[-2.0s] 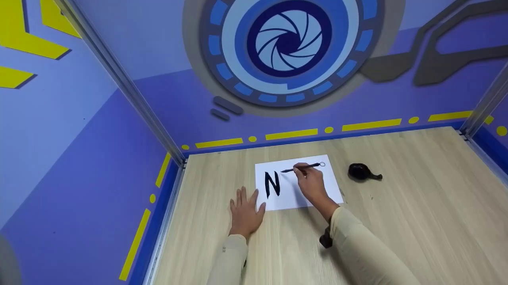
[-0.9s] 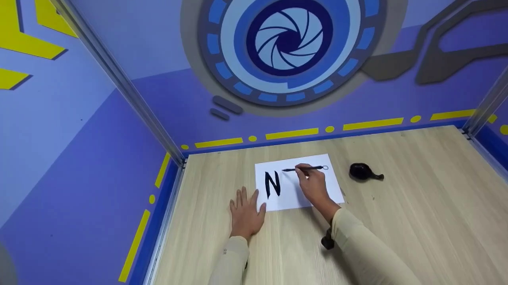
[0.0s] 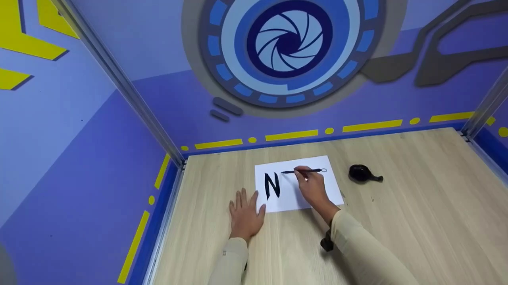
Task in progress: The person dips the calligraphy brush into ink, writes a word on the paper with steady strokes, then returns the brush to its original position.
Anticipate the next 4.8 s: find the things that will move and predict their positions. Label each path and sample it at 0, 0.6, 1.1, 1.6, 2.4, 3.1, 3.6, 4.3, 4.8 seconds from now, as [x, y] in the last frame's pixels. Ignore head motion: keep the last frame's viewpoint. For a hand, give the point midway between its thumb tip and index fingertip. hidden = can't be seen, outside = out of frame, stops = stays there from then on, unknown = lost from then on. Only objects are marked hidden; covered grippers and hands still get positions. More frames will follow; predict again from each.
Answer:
black calligraphy brush: [303, 171] [303, 172] [303, 173] [300, 172] [302, 171] [301, 167] [311, 163] [309, 167] [310, 168]
right hand: [297, 173] [297, 174] [297, 175] [295, 174] [296, 176] [297, 176] [307, 168] stops

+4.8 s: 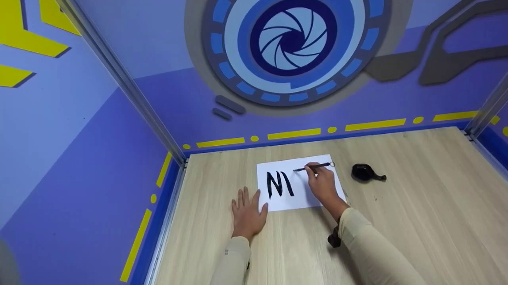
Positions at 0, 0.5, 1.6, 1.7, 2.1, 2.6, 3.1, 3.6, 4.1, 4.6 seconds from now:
black calligraphy brush: [313, 167] [313, 168] [310, 173] [310, 174] [314, 173] [322, 168] [328, 167] [328, 165] [325, 166] [322, 167]
right hand: [308, 169] [307, 171] [305, 179] [304, 181] [308, 179] [315, 172] [322, 170] [322, 168] [318, 169] [316, 169]

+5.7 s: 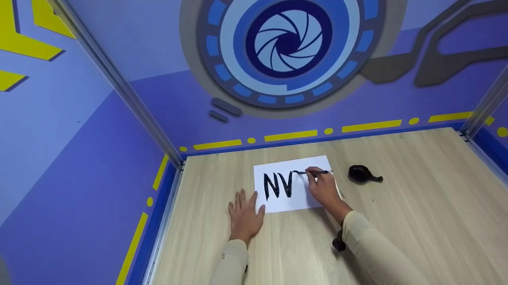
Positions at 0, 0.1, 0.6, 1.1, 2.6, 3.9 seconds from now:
black calligraphy brush: [313, 173] [313, 173] [311, 171] [312, 168] [310, 171] [322, 168]

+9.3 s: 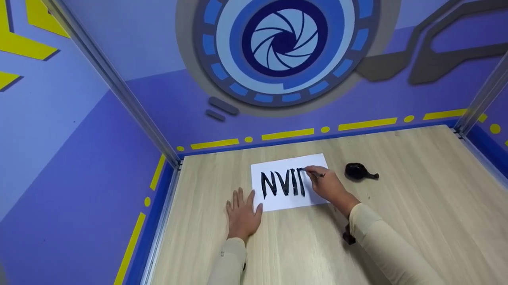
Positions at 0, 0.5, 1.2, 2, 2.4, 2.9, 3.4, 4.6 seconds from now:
black calligraphy brush: [312, 173] [314, 177] [309, 178] [345, 161] [346, 162] [341, 164] [333, 164] [328, 153]
right hand: [308, 174] [310, 181] [303, 184] [336, 161] [337, 162] [334, 165] [327, 166] [323, 159]

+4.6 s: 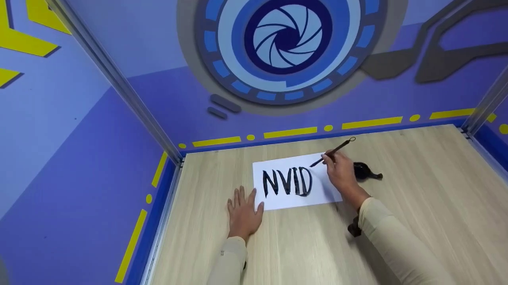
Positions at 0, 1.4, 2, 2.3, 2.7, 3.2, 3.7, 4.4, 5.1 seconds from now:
black calligraphy brush: [331, 153] [331, 151] [322, 155] [315, 162] [313, 163] [323, 160] stops
right hand: [326, 159] [326, 156] [319, 160] [315, 166] [313, 169] [320, 165] stops

